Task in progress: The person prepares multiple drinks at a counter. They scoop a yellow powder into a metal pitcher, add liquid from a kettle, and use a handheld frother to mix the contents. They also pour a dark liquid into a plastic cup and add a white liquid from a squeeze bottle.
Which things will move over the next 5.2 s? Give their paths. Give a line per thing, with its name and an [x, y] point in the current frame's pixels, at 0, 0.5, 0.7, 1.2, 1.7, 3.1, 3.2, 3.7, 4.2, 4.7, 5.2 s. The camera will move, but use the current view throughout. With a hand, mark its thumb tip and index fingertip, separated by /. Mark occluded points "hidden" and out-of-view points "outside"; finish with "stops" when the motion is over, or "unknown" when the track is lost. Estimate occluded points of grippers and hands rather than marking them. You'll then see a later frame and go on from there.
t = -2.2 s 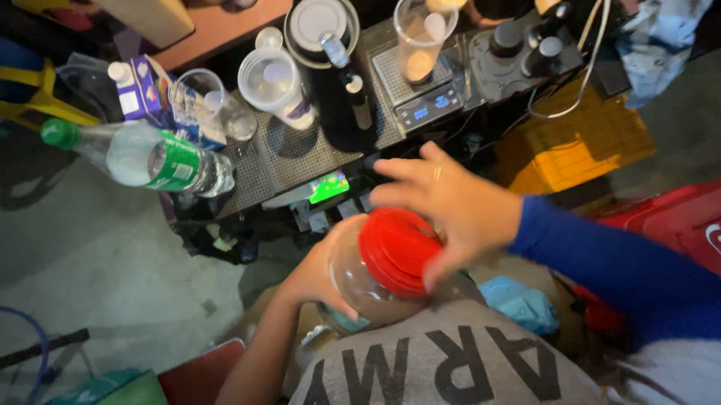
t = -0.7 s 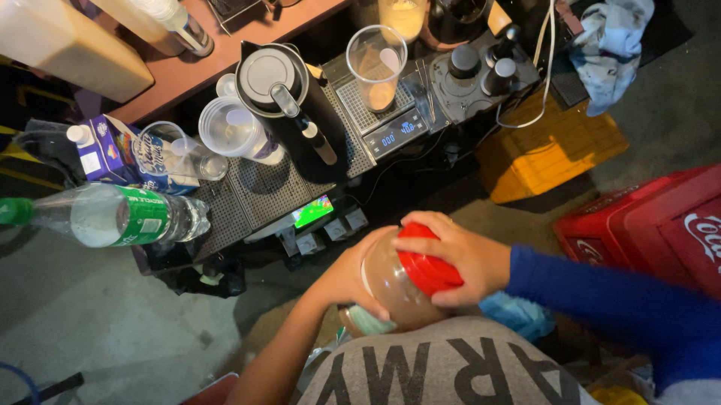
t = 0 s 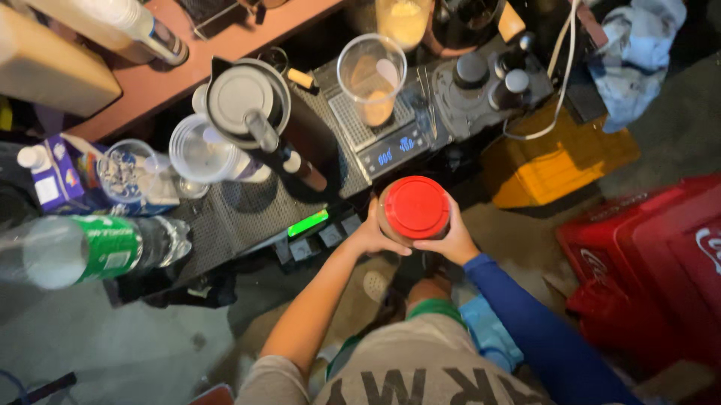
clear jar of brown powder: [403, 223] [407, 205] hidden hidden hidden hidden hidden hidden hidden hidden hidden
red lid of the brown powder jar: [416, 208] [418, 195] [421, 188] hidden hidden hidden hidden hidden hidden hidden hidden
clear plastic cup with brown powder: [373, 80] [373, 80] [373, 80] [373, 80] [373, 80] [238, 194] [213, 201] stops
dark grey cloth: hidden hidden hidden hidden hidden hidden hidden outside outside [380, 158] [279, 231]
steel pitcher with spout and handle: hidden hidden hidden hidden hidden hidden hidden outside outside [477, 136] [377, 74]
left hand: [408, 249]/[380, 191] [403, 227]/[393, 206] [397, 209]/[386, 193] [381, 170]/[370, 166] [368, 231]/[365, 223] [277, 224]/[239, 225] [288, 236]/[261, 239] [534, 135]/[523, 122] outside [346, 184]/[345, 174] [273, 238]/[254, 233]
right hand: [417, 242]/[440, 190] [411, 212]/[435, 165] [406, 192]/[422, 156] [396, 151]/[404, 135] [409, 182]/[419, 164] [535, 172]/[527, 184] [590, 117]/[576, 111] outside outside [524, 100]/[536, 111] [418, 76]/[427, 92]

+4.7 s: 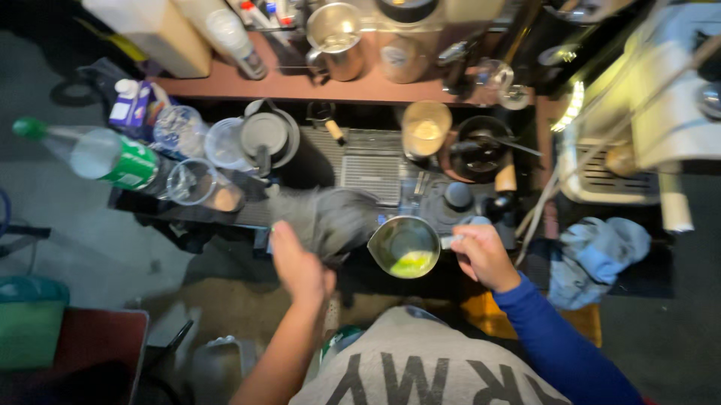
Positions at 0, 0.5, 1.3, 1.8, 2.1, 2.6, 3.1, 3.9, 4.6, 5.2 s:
dark grey cloth: [323, 222] [243, 228] [264, 205] [264, 194] [264, 200] [267, 212] stops
steel pitcher with spout and handle: [406, 246] [373, 158] [363, 216] [377, 168] [375, 155] [378, 164] stops
left hand: [282, 227]/[292, 218] [229, 231]/[221, 219] [274, 218]/[258, 198] [270, 209]/[257, 184] [273, 223]/[254, 198] [267, 274]/[268, 264] [287, 283]/[286, 271] [314, 218]/[304, 205] [324, 231]/[312, 209] [240, 347]/[261, 289]
right hand: [455, 240]/[459, 254] [400, 176]/[399, 191] [390, 257]/[387, 272] [404, 197]/[401, 217] [398, 177]/[395, 195] [388, 248]/[389, 219] [347, 266]/[345, 258] [335, 209]/[339, 207] [346, 218]/[348, 217] [290, 326]/[309, 285]

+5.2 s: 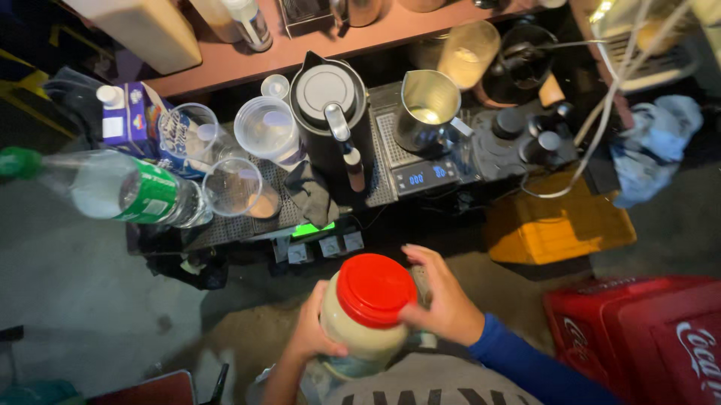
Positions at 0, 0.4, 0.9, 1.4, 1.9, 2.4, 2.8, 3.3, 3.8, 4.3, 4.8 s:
clear jar of yellow powder: [363, 326] [388, 351] [406, 339] [391, 357] [393, 351] [427, 340] [420, 320] [452, 286] [462, 239] [446, 222] [438, 228]
red lid of the yellow powder jar: [375, 289] [421, 323] [446, 309] [414, 337] [447, 341] [444, 265] [427, 255] [426, 234] [415, 200] [395, 187] [390, 196]
long powder-coated spoon: hidden hidden hidden hidden hidden [469, 334] [461, 311] [488, 285] [490, 210] [474, 144] [461, 120]
left hand: [353, 350]/[342, 286] [372, 364]/[388, 295] [397, 340]/[395, 295] [354, 350]/[409, 288] [367, 349]/[408, 294] [388, 363]/[429, 279] [389, 359]/[414, 268] [448, 349]/[428, 249] [471, 297]/[415, 212] [460, 275]/[396, 198] [455, 277]/[392, 205]
right hand: [404, 307]/[407, 259] [413, 364]/[402, 286] [432, 328]/[436, 260] [415, 385]/[394, 316] [452, 388]/[428, 286] [434, 242]/[424, 257] [483, 314]/[483, 301] [496, 278]/[485, 280] [512, 158]/[510, 173] [512, 77]/[510, 89] [489, 118]/[480, 113]

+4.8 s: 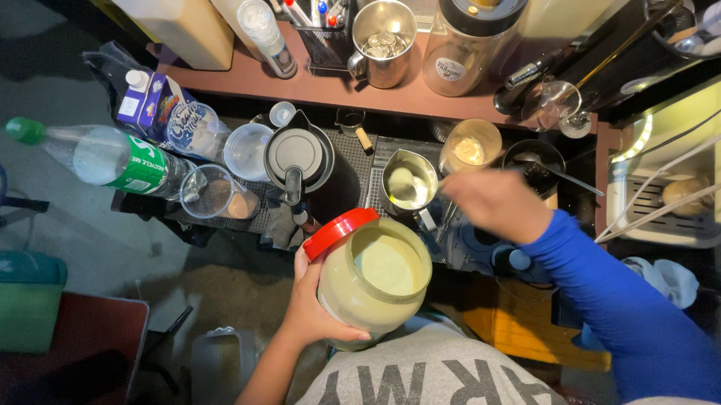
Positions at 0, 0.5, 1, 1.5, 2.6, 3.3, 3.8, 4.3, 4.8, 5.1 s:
clear jar of yellow powder: [372, 281] [369, 286] [395, 294] [393, 285] [362, 297] [380, 307] [384, 291] [377, 289] [386, 306] [392, 316]
red lid of the yellow powder jar: [339, 233] [339, 236] [367, 239] [356, 228] [328, 244] [354, 249] [355, 235] [349, 232] [368, 246] [378, 254]
long powder-coated spoon: [428, 187] [456, 203] [427, 285] [434, 223] [431, 192] [415, 317] [421, 260] [398, 272] [406, 283] [420, 315]
left hand: [368, 334]/[338, 242] [362, 341]/[334, 248] [387, 347]/[362, 252] [391, 337]/[353, 238] [359, 347]/[327, 255] [366, 363]/[349, 260] [369, 348]/[350, 248] [360, 346]/[346, 247] [368, 361]/[359, 261] [370, 367]/[367, 269]
right hand: [456, 195]/[448, 187] [515, 223]/[501, 211] [436, 260]/[432, 274] [476, 179]/[468, 190] [446, 208]/[440, 197] [418, 300]/[412, 304] [463, 218]/[454, 232] [440, 275]/[422, 268] [437, 285]/[423, 279] [433, 311]/[424, 309]

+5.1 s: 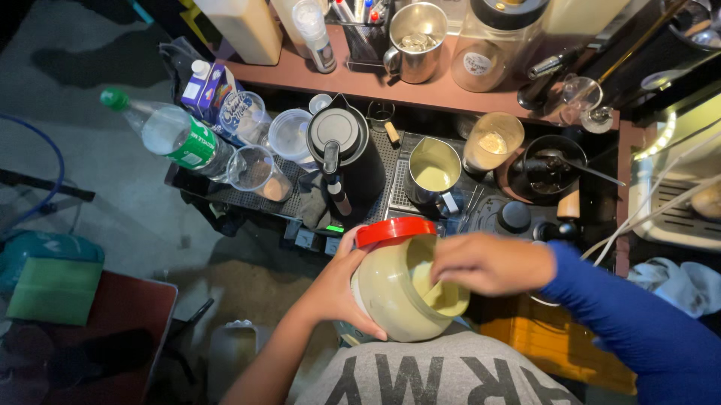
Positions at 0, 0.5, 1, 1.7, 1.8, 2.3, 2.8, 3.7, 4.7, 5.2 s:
clear jar of yellow powder: [406, 291] [396, 302] [327, 302] [301, 311] [298, 309] [304, 319] [299, 309] [306, 301] [365, 276] [348, 258]
red lid of the yellow powder jar: [395, 232] [394, 241] [336, 240] [332, 255] [317, 309] [340, 315] [320, 303] [339, 273] [364, 297] [338, 272]
long powder-coated spoon: [433, 287] [424, 297] [347, 304] [341, 311] hidden hidden hidden hidden hidden hidden
left hand: [381, 337]/[384, 246] [365, 343]/[380, 259] [296, 339]/[326, 255] [269, 336]/[320, 257] [270, 329]/[326, 256] [275, 337]/[327, 267] [269, 331]/[319, 259] [296, 311]/[330, 252] [348, 276]/[353, 252] [325, 241]/[338, 249]
right hand: [446, 283]/[437, 282] [447, 292]/[433, 286] [362, 317]/[339, 304] [317, 290]/[322, 217] [307, 349]/[305, 262] [325, 317]/[355, 263] [302, 304]/[317, 239] [323, 294]/[329, 242] [399, 274]/[388, 262] [382, 210]/[390, 197]

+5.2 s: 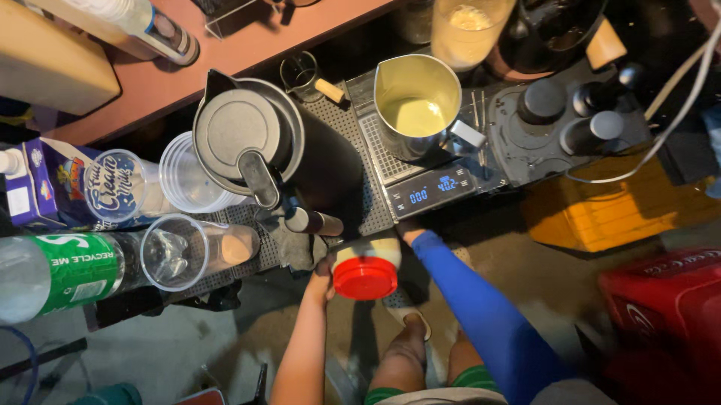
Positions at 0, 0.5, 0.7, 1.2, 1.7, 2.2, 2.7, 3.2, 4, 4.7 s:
red lid of the yellow powder jar: [365, 278] [371, 251] hidden hidden hidden hidden hidden hidden hidden hidden
black kettle with grey lid: [273, 151] [273, 151] [273, 151] [273, 151] [273, 151] [273, 151] [273, 151] [300, 163] [384, 165] [410, 151]
left hand: [331, 250]/[349, 248] [336, 227]/[347, 225] [332, 222]/[343, 220] [335, 213]/[348, 211] [365, 316]/[363, 291] [432, 259]/[437, 260] [451, 243]/[458, 251] [325, 234]/[306, 229] [347, 144]/[319, 188] [444, 68]/[393, 71]
right hand: [373, 192]/[372, 171] [378, 192]/[384, 167] [371, 204]/[379, 172] [351, 200]/[355, 177] [385, 302]/[384, 295] [501, 204]/[491, 192] [505, 207]/[484, 168] [486, 242]/[464, 226] [534, 258]/[517, 236] [527, 266]/[505, 236]

